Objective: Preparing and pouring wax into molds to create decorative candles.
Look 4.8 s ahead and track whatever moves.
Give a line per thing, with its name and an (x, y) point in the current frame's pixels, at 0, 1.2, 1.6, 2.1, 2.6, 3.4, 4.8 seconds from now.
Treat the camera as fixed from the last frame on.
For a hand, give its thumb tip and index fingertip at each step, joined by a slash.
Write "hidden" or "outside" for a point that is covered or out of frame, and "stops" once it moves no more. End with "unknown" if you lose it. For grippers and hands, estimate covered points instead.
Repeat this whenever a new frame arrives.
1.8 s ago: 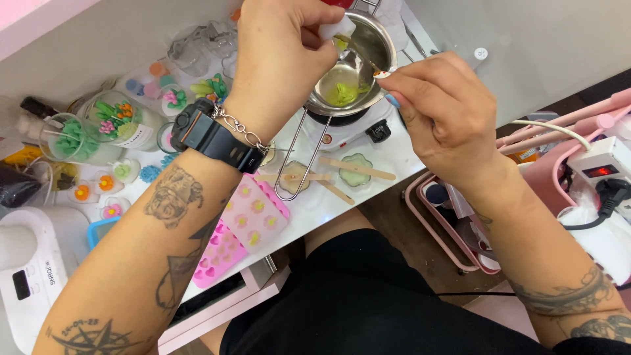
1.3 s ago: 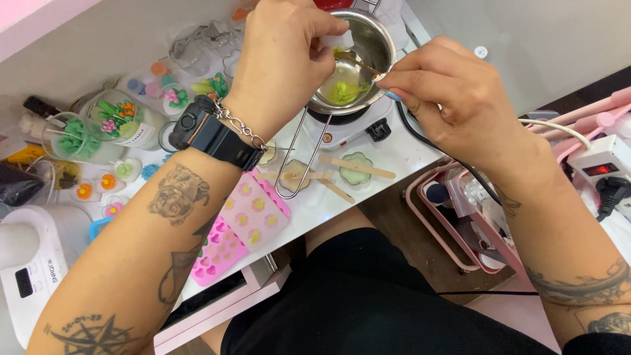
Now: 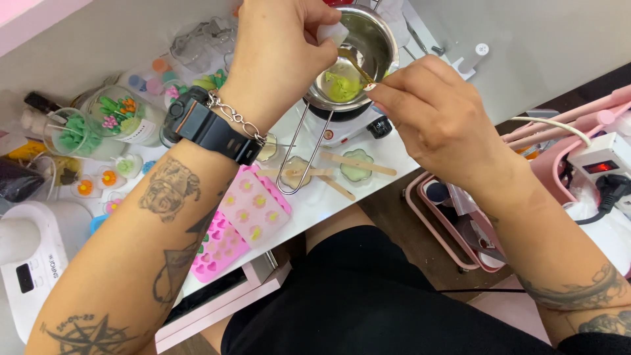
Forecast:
long gold spoon: (367, 78) (381, 65) (388, 67) (382, 64) (382, 59) (379, 80) (411, 72)
left hand: (327, 40)/(331, 12) (324, 40)/(327, 18) (323, 45)/(333, 21) (324, 42)/(333, 16) (329, 42)/(341, 9) (323, 42)/(333, 11) (315, 33)/(317, 12)
right hand: (387, 103)/(372, 89) (410, 92)/(403, 84) (425, 79)/(415, 81) (410, 82)/(408, 81) (417, 83)/(408, 78) (400, 96)/(394, 90) (424, 67)/(413, 68)

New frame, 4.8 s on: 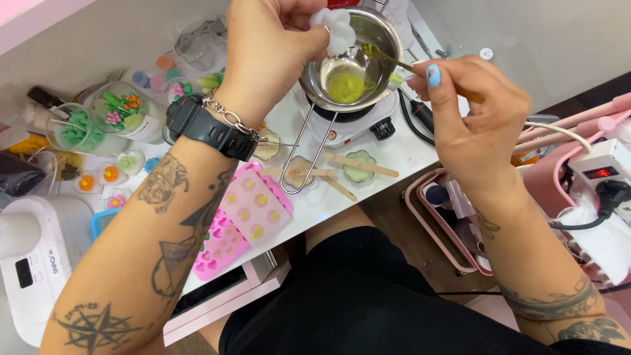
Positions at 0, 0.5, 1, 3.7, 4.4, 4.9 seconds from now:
small white silicone mold: (334, 31) (341, 30) (301, 33) (183, 265) (180, 282) (180, 282)
long gold spoon: (419, 72) (410, 80) (436, 66) hidden hidden (254, 235)
left hand: (323, 30)/(325, 9) (334, 28)/(327, 7) (296, 40)/(280, 22) (198, 283)/(192, 281) (249, 295)/(236, 281) (258, 286)/(247, 270)
right hand: (432, 68)/(421, 68) (428, 73)/(411, 75) (449, 71)/(437, 69) unknown

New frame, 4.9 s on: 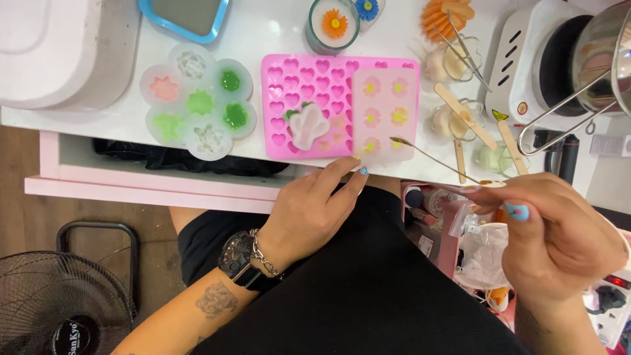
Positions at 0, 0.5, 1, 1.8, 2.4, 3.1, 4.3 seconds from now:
long gold spoon: (458, 173) (429, 182) (417, 193) (415, 195) (424, 186) (438, 171) (436, 179)
left hand: (349, 195)/(360, 174) (354, 186)/(354, 161) (355, 177)/(351, 159) (353, 170)/(347, 165) (348, 180)/(357, 155) (352, 176)/(356, 146) (346, 174)/(370, 148)
right hand: (516, 188)/(499, 191) (461, 184)/(455, 188) (432, 189)/(436, 198) (434, 190)/(423, 190) (449, 184)/(429, 178) (488, 170)/(461, 168) (483, 185)/(458, 179)

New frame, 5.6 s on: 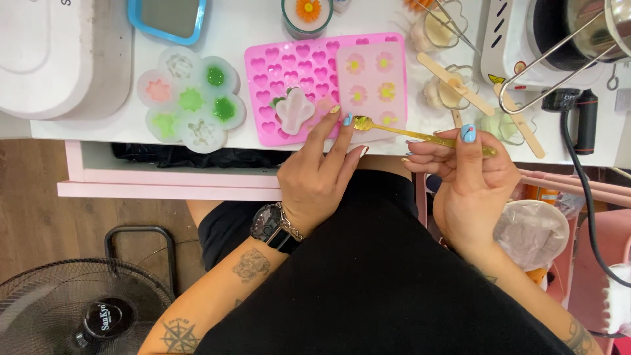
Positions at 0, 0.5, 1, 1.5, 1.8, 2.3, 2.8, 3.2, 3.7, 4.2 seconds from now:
long gold spoon: (424, 137) (423, 137) outside outside outside outside outside (492, 144) (430, 128) (427, 129)
left hand: (358, 148)/(346, 117) (344, 151)/(350, 126) (355, 144)/(356, 132) outside outside unknown
right hand: (471, 134)/(450, 134) (472, 136)/(447, 137) outside outside outside outside unknown

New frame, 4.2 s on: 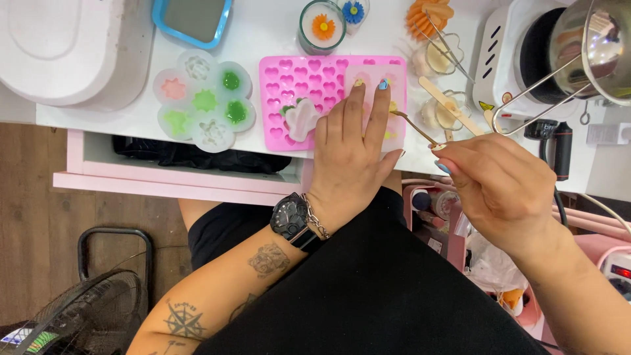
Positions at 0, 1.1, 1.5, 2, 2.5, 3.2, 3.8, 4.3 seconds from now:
long gold spoon: (428, 138) (413, 89) (406, 54) (415, 55) (430, 63) (427, 55) (426, 58) (425, 60)
left hand: (395, 153)/(381, 86) (394, 152)/(376, 81) (397, 155)/(370, 84) (398, 158)/(367, 84) (399, 155)/(371, 87) (395, 161)/(387, 127) (395, 160)/(385, 124) (393, 157)/(385, 121)
right hand: (446, 154)/(444, 149) (425, 60)/(429, 68) (399, 19)/(405, 44) outside/(426, 29) (439, 23)/(432, 45) (438, 12)/(430, 41) (441, 7)/(428, 37) (445, 11)/(431, 37)

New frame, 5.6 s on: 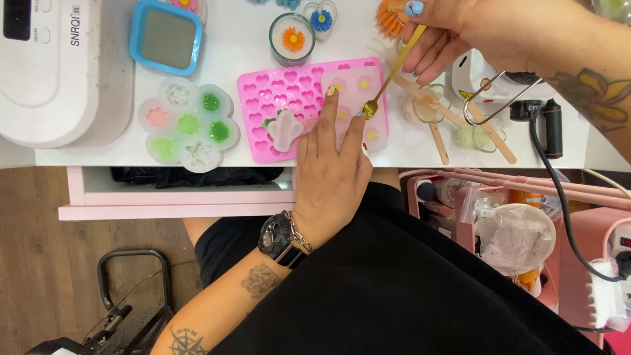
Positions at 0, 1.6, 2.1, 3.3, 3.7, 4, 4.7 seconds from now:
long gold spoon: (401, 59) (617, 163) outside outside outside outside (540, 66)
steel melting pot with wire handle: (611, 12) (611, 12) (611, 12) (572, 53) (568, 49) (576, 46) (423, 33)
left hand: (359, 154)/(356, 115) (407, 93)/(407, 87) outside (544, 125)/(525, 148) (532, 124)/(516, 148) (535, 147)/(509, 161) (365, 179)/(360, 180)
right hand: (418, 7)/(408, 39) (624, 222)/(622, 226) outside outside outside outside (574, 113)/(578, 90)

